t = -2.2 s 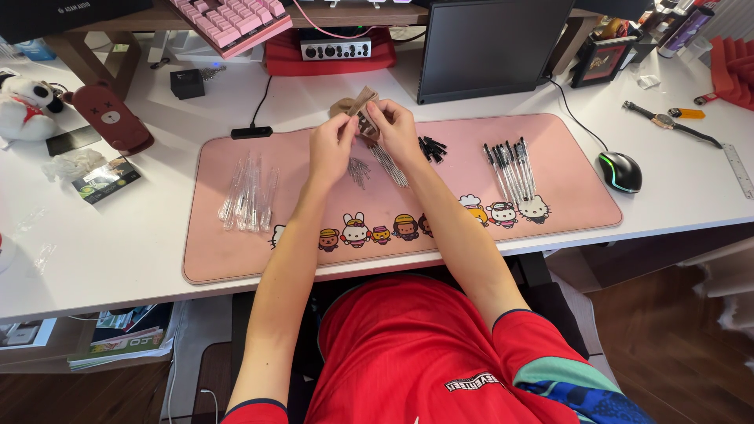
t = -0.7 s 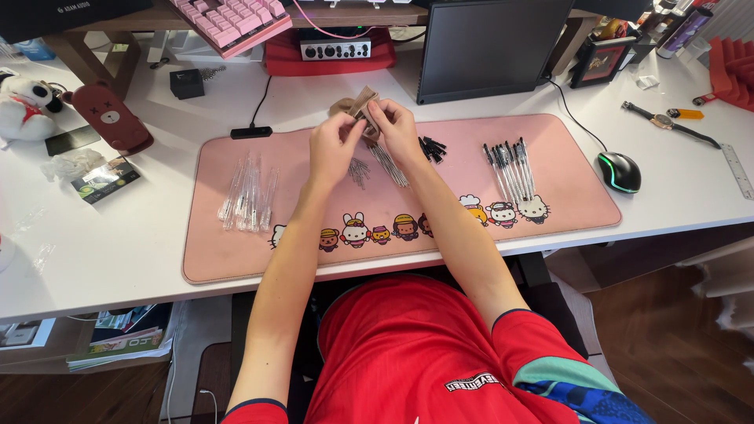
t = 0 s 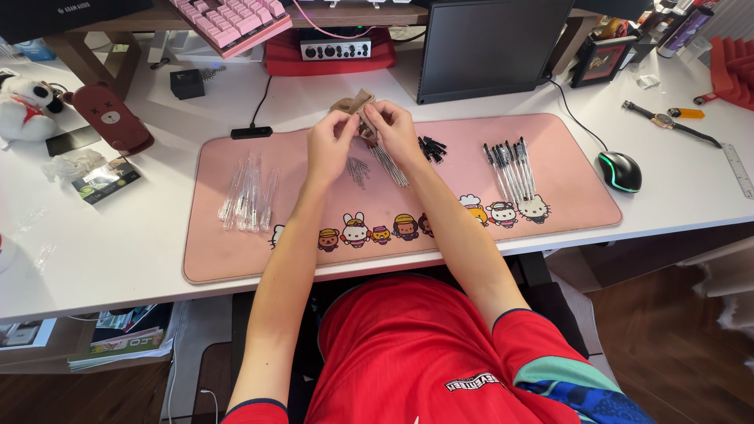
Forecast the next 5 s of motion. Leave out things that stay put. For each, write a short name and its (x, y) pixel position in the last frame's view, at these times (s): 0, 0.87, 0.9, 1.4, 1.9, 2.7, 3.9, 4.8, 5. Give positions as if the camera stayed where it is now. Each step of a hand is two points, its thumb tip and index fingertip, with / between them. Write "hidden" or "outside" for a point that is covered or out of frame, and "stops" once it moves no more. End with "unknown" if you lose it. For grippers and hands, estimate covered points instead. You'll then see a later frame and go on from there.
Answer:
black pen grip section: hidden hidden hidden (331, 108) (354, 108) (359, 118) (336, 95) (387, 95) (381, 93)
left hand: (357, 115)/(358, 127) (366, 124)/(363, 116) (367, 124)/(364, 116) (329, 103)/(332, 105) (356, 115)/(350, 108) (362, 125)/(355, 121) (332, 110)/(328, 110) (348, 131)/(336, 132) (338, 148)/(324, 142)
right hand: (363, 105)/(362, 120) (367, 104)/(367, 114) (367, 105)/(367, 115) (374, 96)/(371, 110) (367, 100)/(364, 113) (367, 105)/(367, 115) (359, 116)/(361, 109) (382, 103)/(375, 109) (384, 104)/(379, 106)

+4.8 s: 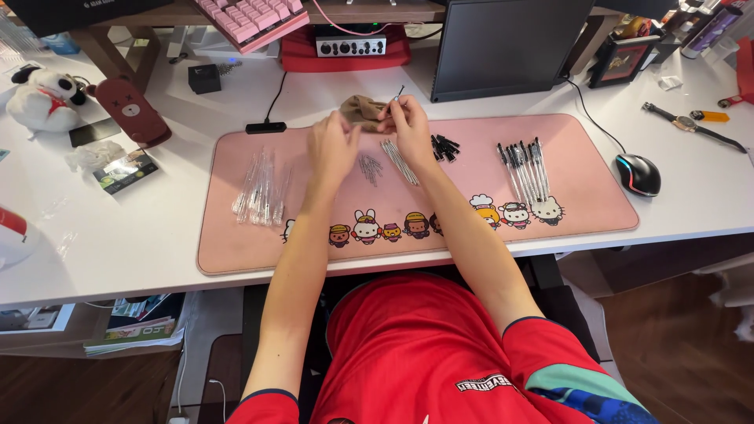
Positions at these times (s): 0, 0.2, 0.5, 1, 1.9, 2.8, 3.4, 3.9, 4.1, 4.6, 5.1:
black pen grip section: (399, 93) (393, 91) (384, 100) (391, 95) (397, 108) (393, 111) (380, 119) (376, 120) (375, 120) (383, 113) (388, 101)
clear pen barrel: hidden hidden hidden (353, 144) (359, 148) (361, 150) (358, 153) (356, 154) (355, 154) (369, 149) (373, 135)
left hand: (359, 129)/(347, 130) (348, 145)/(335, 139) (348, 150)/(334, 143) (363, 119)/(363, 123) (374, 123)/(376, 118) (379, 126)/(382, 123) (376, 124)/(378, 121) (373, 121)/(375, 118) (372, 120)/(374, 118) (381, 123)/(382, 124) (380, 127)/(378, 124)
right hand: (394, 101)/(386, 108) (395, 102)/(390, 105) (394, 107)/(391, 100) (404, 98)/(400, 89) (408, 93)/(406, 95) (401, 95)/(400, 94) (383, 106)/(383, 105) (374, 109)/(373, 109) (372, 110)/(371, 111) (386, 101)/(385, 97) (386, 102)/(390, 88)

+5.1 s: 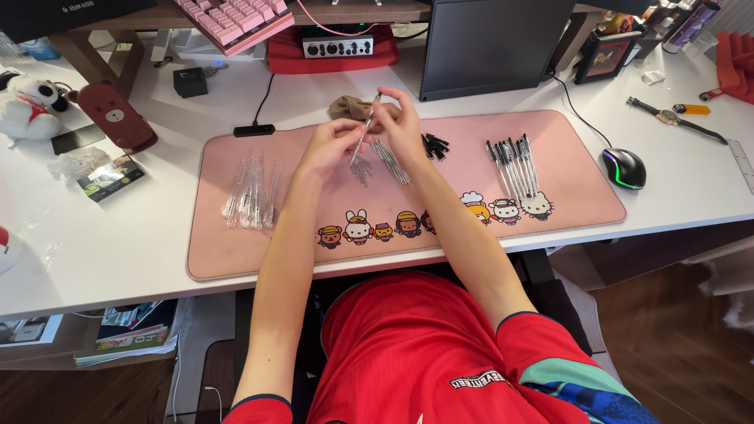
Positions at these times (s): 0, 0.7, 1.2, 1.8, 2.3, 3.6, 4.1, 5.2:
black pen grip section: (376, 102) (376, 105) (377, 102) (377, 102) (377, 106) (393, 103) (367, 134) (323, 104)
clear pen barrel: (362, 137) (361, 139) (362, 137) (362, 136) (360, 139) (359, 106) (339, 110) (359, 104)
left hand: (368, 128)/(367, 126) (368, 130)/(368, 127) (369, 129)/(367, 127) (368, 130)/(367, 126) (367, 131)/(366, 127) (304, 88)/(353, 104) (334, 103)/(341, 103) (334, 101)/(333, 103)
right hand: (374, 103)/(377, 89) (367, 111)/(377, 96) (367, 111)/(379, 87) (369, 109)/(376, 92) (368, 113)/(374, 97) (382, 98)/(393, 96) (374, 101)/(366, 107) (383, 100)/(382, 107)

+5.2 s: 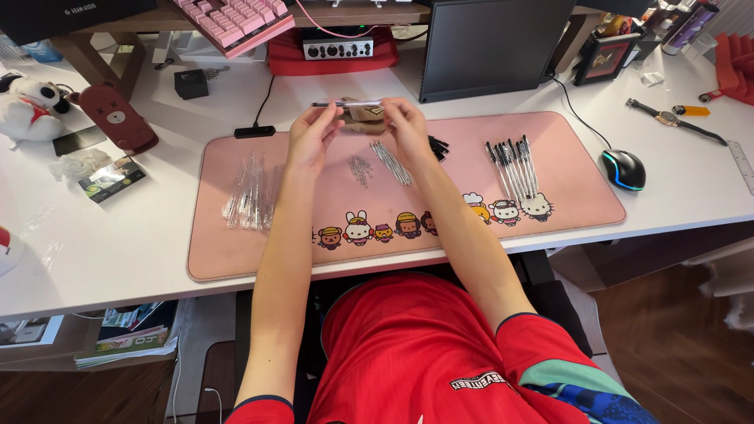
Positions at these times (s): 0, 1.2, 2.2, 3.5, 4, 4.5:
black pen grip section: (324, 105) (331, 105) (377, 107) (341, 111) (327, 100) (330, 100)
clear pen barrel: (359, 105) (350, 132) (353, 123) (375, 104) (360, 106) (363, 107)
left hand: (335, 102)/(334, 104) (338, 109)/(323, 92) (336, 103)/(356, 117) (311, 96)/(340, 107) (310, 92)/(340, 93) (314, 92)/(340, 92)

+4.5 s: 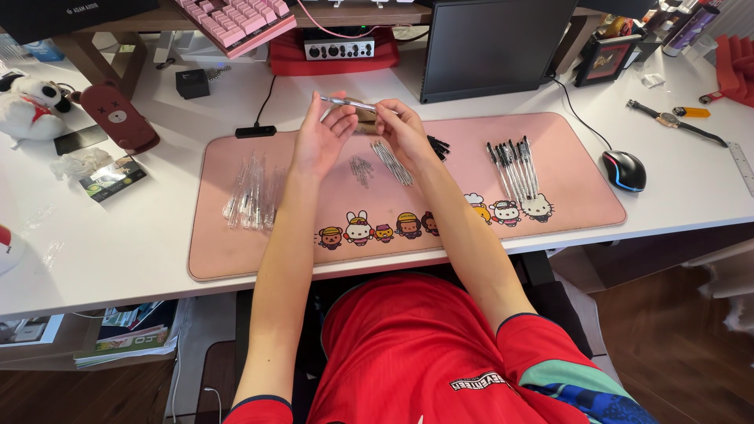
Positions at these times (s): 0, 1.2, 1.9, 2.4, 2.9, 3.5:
black pen grip section: (332, 100) (317, 109) (366, 103) (380, 110) (389, 98) (365, 131)
clear pen barrel: (365, 107) (351, 114) (354, 139) (353, 128) (355, 98) (342, 103)
left hand: (317, 93)/(342, 93) (336, 99)/(356, 107) (358, 113)/(370, 137) (339, 104)/(358, 118) (307, 90)/(330, 94) (347, 106)/(356, 108)
right hand: (378, 105)/(375, 106) (371, 112)/(368, 113) (376, 104)/(365, 110) (391, 96)/(383, 100) (401, 90)/(399, 103) (384, 98)/(364, 109)

